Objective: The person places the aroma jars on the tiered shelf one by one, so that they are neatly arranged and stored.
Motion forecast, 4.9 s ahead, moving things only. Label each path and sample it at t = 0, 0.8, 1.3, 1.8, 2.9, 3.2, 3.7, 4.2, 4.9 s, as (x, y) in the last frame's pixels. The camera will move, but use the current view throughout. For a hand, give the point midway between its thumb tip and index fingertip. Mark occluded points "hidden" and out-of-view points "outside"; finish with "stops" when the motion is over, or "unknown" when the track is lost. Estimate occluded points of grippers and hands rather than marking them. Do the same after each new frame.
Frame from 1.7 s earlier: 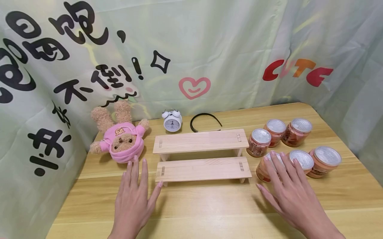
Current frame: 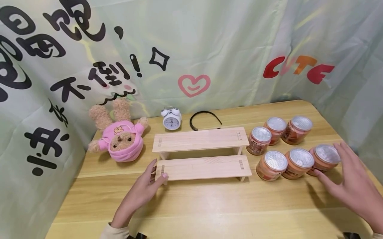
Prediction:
orange aroma jar with silver lid: (323, 159) (324, 159) (336, 146) (317, 119) (194, 129) (182, 131) (171, 130) stops
right hand: (328, 157) (318, 160) (332, 147) (317, 119) (195, 130) (182, 132) (170, 129) (175, 128) (245, 131)

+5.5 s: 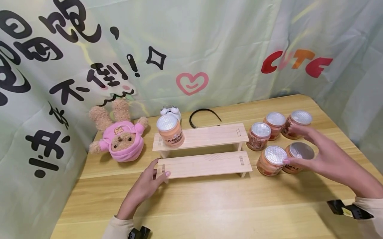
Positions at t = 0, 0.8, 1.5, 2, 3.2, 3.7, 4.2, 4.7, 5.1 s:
orange aroma jar with silver lid: (297, 158) (297, 157) (305, 146) (287, 123) (197, 128) stops
right hand: (291, 146) (302, 156) (309, 144) (288, 125) (197, 126) (197, 124) (226, 123) (262, 135) (275, 153)

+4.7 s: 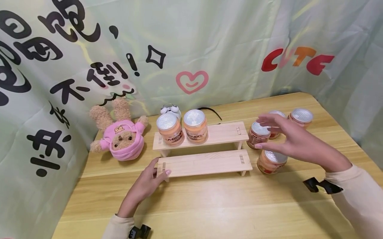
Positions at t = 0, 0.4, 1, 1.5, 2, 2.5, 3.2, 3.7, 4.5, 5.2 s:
orange aroma jar with silver lid: (272, 160) (272, 160) (271, 159) (271, 160) (271, 150) (252, 134) (228, 125) (224, 122) stops
right hand: (262, 134) (275, 152) (274, 161) (274, 162) (272, 154) (253, 139) (228, 126) (225, 122) (275, 115) (306, 112)

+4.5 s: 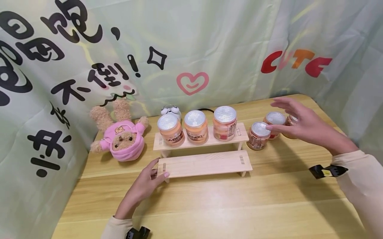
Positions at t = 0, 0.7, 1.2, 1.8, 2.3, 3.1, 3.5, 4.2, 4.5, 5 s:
orange aroma jar with silver lid: (290, 122) (290, 122) (298, 124) (298, 136) (298, 147) (264, 158) (237, 162) (204, 161) (192, 161) (179, 161)
right hand: (275, 116) (305, 113) (298, 121) (301, 133) (301, 145) (264, 159) (236, 164) (203, 164) (193, 163) (180, 163)

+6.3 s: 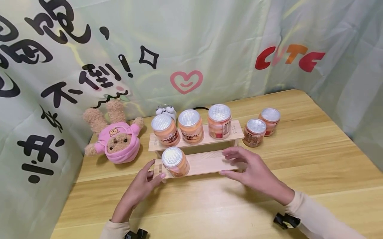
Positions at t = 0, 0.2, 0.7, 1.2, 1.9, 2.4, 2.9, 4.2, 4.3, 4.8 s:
pinkish aroma jar with silver lid: (254, 133) (254, 133) (254, 133) (254, 133) (255, 133) (259, 140) (266, 143) (222, 157) (218, 158) (203, 158)
right hand: (226, 164) (241, 159) (267, 143) (263, 133) (261, 133) (265, 138) (273, 142) (224, 159) (220, 159) (206, 160)

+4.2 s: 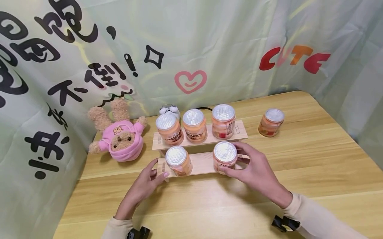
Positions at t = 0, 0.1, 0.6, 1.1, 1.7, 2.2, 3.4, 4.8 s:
pinkish aroma jar with silver lid: (225, 157) (221, 157) (206, 158) stops
orange aroma jar with silver lid: (271, 123) (271, 123) (271, 123) (271, 123) (271, 123) (271, 123) (272, 123) (260, 149)
right hand: (227, 159) (223, 158) (209, 159) (212, 160) (264, 144) (288, 127) (277, 120) (264, 150)

